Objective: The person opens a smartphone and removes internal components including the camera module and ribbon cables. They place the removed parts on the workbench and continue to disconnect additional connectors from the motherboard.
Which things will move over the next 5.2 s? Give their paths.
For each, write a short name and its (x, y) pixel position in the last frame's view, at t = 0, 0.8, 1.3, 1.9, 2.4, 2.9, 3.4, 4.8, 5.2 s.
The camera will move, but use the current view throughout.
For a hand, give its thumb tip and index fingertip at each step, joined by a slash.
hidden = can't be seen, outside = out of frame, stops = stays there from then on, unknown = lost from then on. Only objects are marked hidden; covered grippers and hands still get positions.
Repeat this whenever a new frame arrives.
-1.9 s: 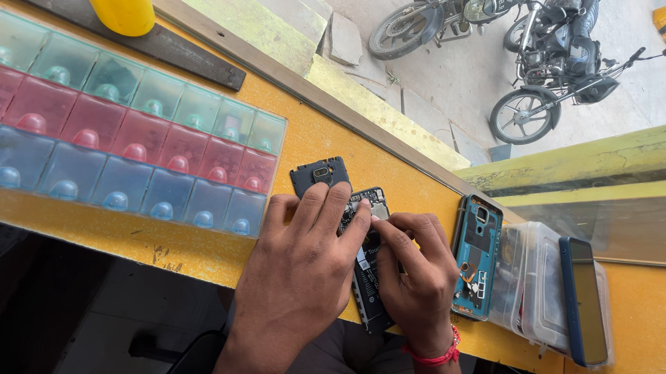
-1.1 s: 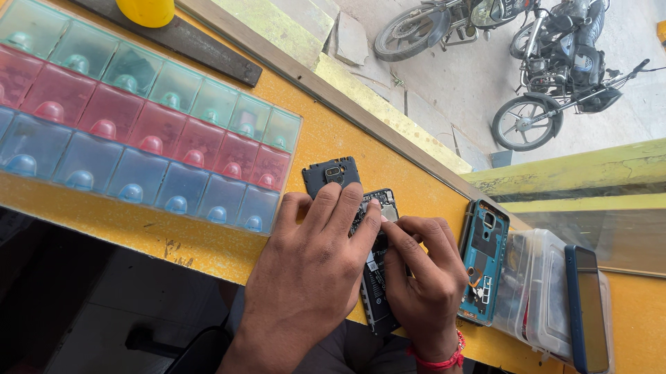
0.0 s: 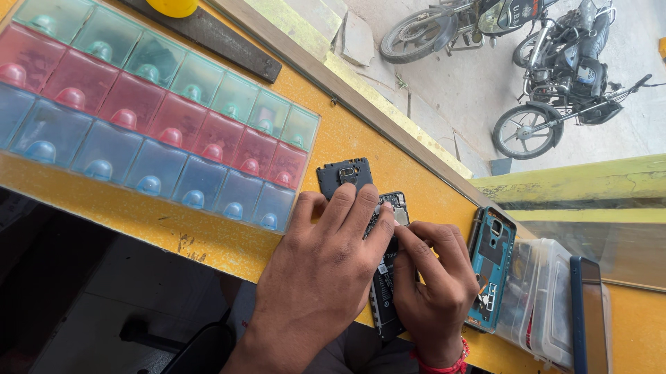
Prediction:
small black camera module: hidden hidden hidden (473, 304) (473, 304) (466, 303) (465, 298) (480, 299) (406, 236)
left hand: (374, 250)/(382, 206) (372, 248)/(382, 207) (368, 245)/(386, 205) (349, 246)/(379, 201) (328, 243)/(364, 204) (312, 233)/(342, 205) (318, 237)/(351, 199) (329, 220)/(351, 178) (327, 223)/(358, 187)
right hand: (402, 245)/(400, 226) (395, 243)/(394, 225) (394, 241)/(393, 221) (555, 335)/(550, 322) (542, 344)/(539, 331) (449, 309)/(467, 299) (448, 306)/(465, 293) (476, 301)/(485, 297) (406, 238)/(401, 236)

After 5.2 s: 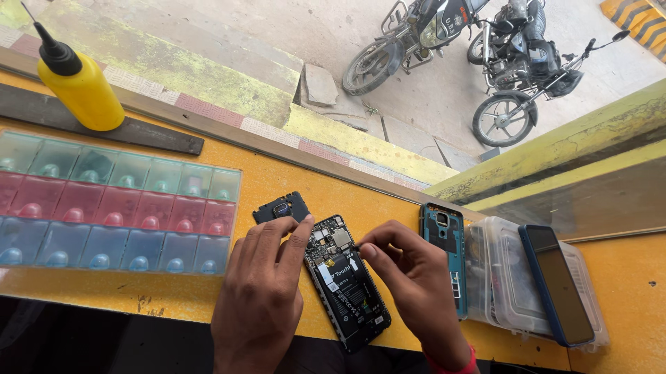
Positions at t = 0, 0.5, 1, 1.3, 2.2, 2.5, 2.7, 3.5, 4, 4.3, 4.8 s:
small black camera module: (357, 247) (319, 242) (327, 238) (322, 250) (334, 249) (334, 249) (333, 250) (447, 275) (458, 293) (445, 296) (440, 293)
left hand: (289, 255)/(306, 216) (313, 255)/(308, 237) (315, 250)/(304, 241) (318, 258)/(311, 245) (317, 263)/(326, 234) (318, 265)/(325, 241) (323, 264)/(323, 240) (298, 254)/(291, 238) (276, 250)/(272, 242) stops
right hand: (367, 250)/(362, 249) (333, 243)/(334, 237) (338, 245)/(332, 231) (329, 259)/(326, 246) (339, 257)/(335, 243) (338, 258)/(336, 248) (344, 253)/(340, 244) (458, 279)/(459, 264) (464, 298)/(466, 285) (448, 304)/(450, 290) (460, 307)/(465, 289)

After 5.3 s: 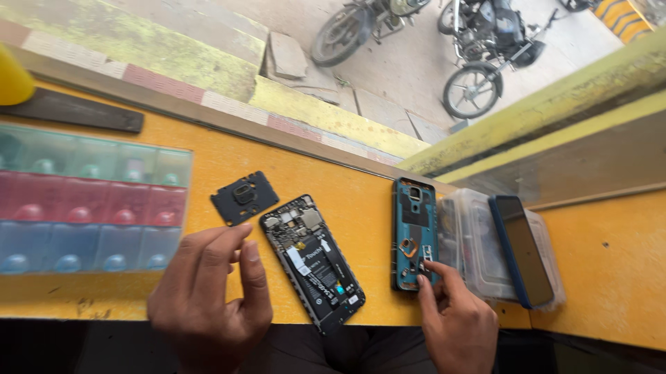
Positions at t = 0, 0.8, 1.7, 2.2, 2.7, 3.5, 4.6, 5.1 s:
small camera module with silver connector: (421, 266) (428, 262) (323, 235) (297, 218) (298, 223) (292, 219) (341, 211) (339, 212)
left hand: (242, 240)/(240, 233) (263, 237)/(256, 230) (264, 235)/(262, 210) (293, 242)/(289, 207) (286, 248)/(289, 207) (273, 243)/(279, 204) (265, 237)/(262, 205) (253, 241)/(254, 208)
right hand: (422, 281)/(429, 266) (431, 273)/(440, 265) (336, 241)/(341, 233) (321, 227)/(310, 213) (316, 236)/(309, 222) (310, 236)/(305, 214) (345, 222)/(347, 199) (343, 223)/(344, 200)

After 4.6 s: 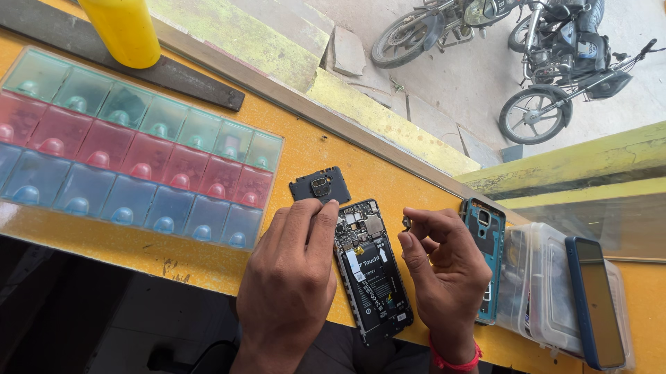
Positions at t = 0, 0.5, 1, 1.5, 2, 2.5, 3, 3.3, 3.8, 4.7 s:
small black camera module: (468, 293) (468, 293) (468, 293) (468, 293) (468, 293) (468, 293) (468, 293) (461, 297) (476, 299) (360, 227)
small camera module with silver connector: (407, 222) (405, 223) (406, 224) (399, 224) (473, 275) (486, 283) stops
left hand: (325, 233)/(328, 200) (315, 235)/(323, 203) (282, 222)/(292, 202) (301, 209)/(291, 184) (298, 213)/(289, 192) (273, 222)/(277, 213) (270, 223)/(276, 211) (270, 223)/(276, 214) (289, 219)/(297, 199) (344, 245)/(345, 218)
right hand: (404, 233)/(410, 210) (402, 234)/(407, 211) (400, 232)/(407, 213) (394, 237)/(404, 213) (467, 282)/(479, 266) (477, 296)/(493, 277) (466, 304)/(474, 284) (450, 312)/(452, 293) (473, 302)/(474, 293) (367, 232)/(364, 230)

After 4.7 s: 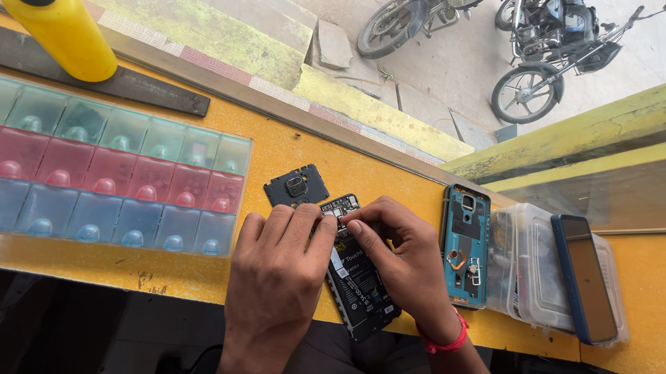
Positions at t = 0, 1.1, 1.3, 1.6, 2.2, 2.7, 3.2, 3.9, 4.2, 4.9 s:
left hand: (328, 242)/(327, 215) (335, 233)/(326, 218) (334, 234)/(327, 218) (333, 235)/(327, 219) (328, 239)/(327, 212) (331, 237)/(329, 214) (332, 238)/(331, 215) (333, 243)/(338, 221) stops
right hand: (353, 227)/(350, 225) (354, 236)/(352, 222) (356, 235)/(354, 223) (350, 242)/(348, 226) (351, 238)/(345, 223) (352, 237)/(350, 223) (348, 239)/(341, 225) (402, 212)/(401, 205) (433, 226)/(434, 215) (479, 294)/(480, 289)

